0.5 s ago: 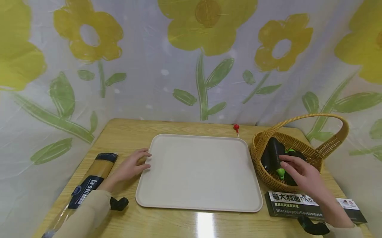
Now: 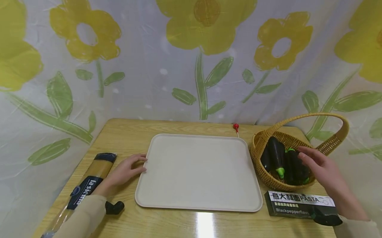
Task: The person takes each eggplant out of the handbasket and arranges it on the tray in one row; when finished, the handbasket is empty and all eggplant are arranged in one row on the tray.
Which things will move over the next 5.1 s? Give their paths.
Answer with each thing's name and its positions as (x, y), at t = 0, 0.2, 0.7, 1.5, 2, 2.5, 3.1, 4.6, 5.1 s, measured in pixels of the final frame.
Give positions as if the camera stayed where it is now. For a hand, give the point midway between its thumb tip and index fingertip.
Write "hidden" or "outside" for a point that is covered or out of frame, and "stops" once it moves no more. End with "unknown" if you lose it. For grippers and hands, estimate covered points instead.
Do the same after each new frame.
dark purple eggplant with green stem: (276, 156) (276, 156) (276, 156) (276, 156) (276, 156) (276, 155) (275, 154) (274, 176) (249, 176)
right hand: (293, 151) (293, 149) (289, 148) (271, 141) (266, 143) (265, 147) (264, 149) (266, 168) (240, 170)

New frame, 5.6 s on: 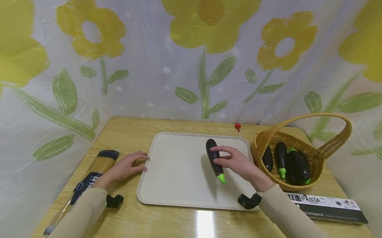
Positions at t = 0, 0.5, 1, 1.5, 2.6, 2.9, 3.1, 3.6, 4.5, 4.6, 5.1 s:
dark purple eggplant with green stem: (215, 159) (191, 157) (177, 155) (169, 156) (169, 157) (168, 157) (168, 157) (168, 157) (157, 156) stops
right hand: (208, 155) (183, 154) (170, 152) (164, 153) (165, 151) (164, 151) (164, 151) (164, 151) (165, 148) (166, 148) (182, 149)

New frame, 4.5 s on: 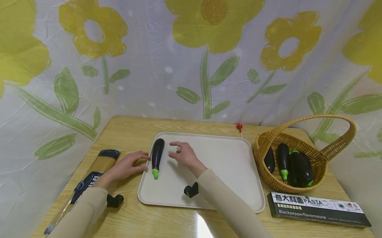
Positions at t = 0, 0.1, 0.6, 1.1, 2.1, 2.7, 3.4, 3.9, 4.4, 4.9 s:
right hand: (166, 149) (167, 148) (183, 149) (215, 158) (284, 153) (286, 139) (269, 140) (263, 141) (260, 147) (257, 152)

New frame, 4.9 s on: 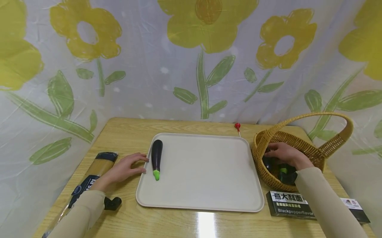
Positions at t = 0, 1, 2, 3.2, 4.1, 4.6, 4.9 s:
dark purple eggplant with green stem: (268, 158) (273, 153) (281, 172) (236, 174) (195, 162) (179, 162) (174, 161)
right hand: (255, 151) (263, 143) (271, 163) (227, 167) (187, 157) (171, 157) (166, 156)

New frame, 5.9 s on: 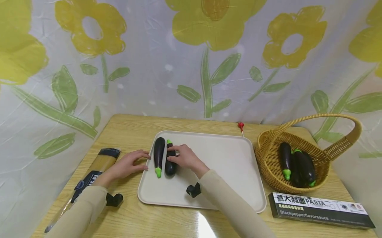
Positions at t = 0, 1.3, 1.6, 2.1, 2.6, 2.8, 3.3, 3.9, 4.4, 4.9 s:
right hand: (164, 153) (177, 159) (196, 166) (226, 177) (270, 158) (285, 149) (296, 142) (296, 146) (294, 149) (290, 152)

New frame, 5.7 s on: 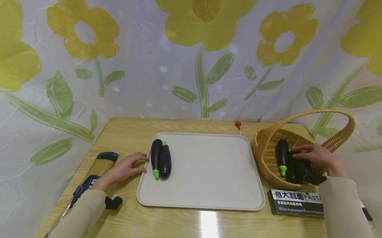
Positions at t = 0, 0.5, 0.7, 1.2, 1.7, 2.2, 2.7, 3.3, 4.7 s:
dark purple eggplant with green stem: (300, 161) (297, 157) (294, 156) (293, 165) (287, 168) (252, 161) (224, 159) (201, 160) (186, 161)
right hand: (286, 152) (284, 144) (284, 144) (288, 152) (284, 155) (248, 146) (216, 149) (192, 152) (179, 156)

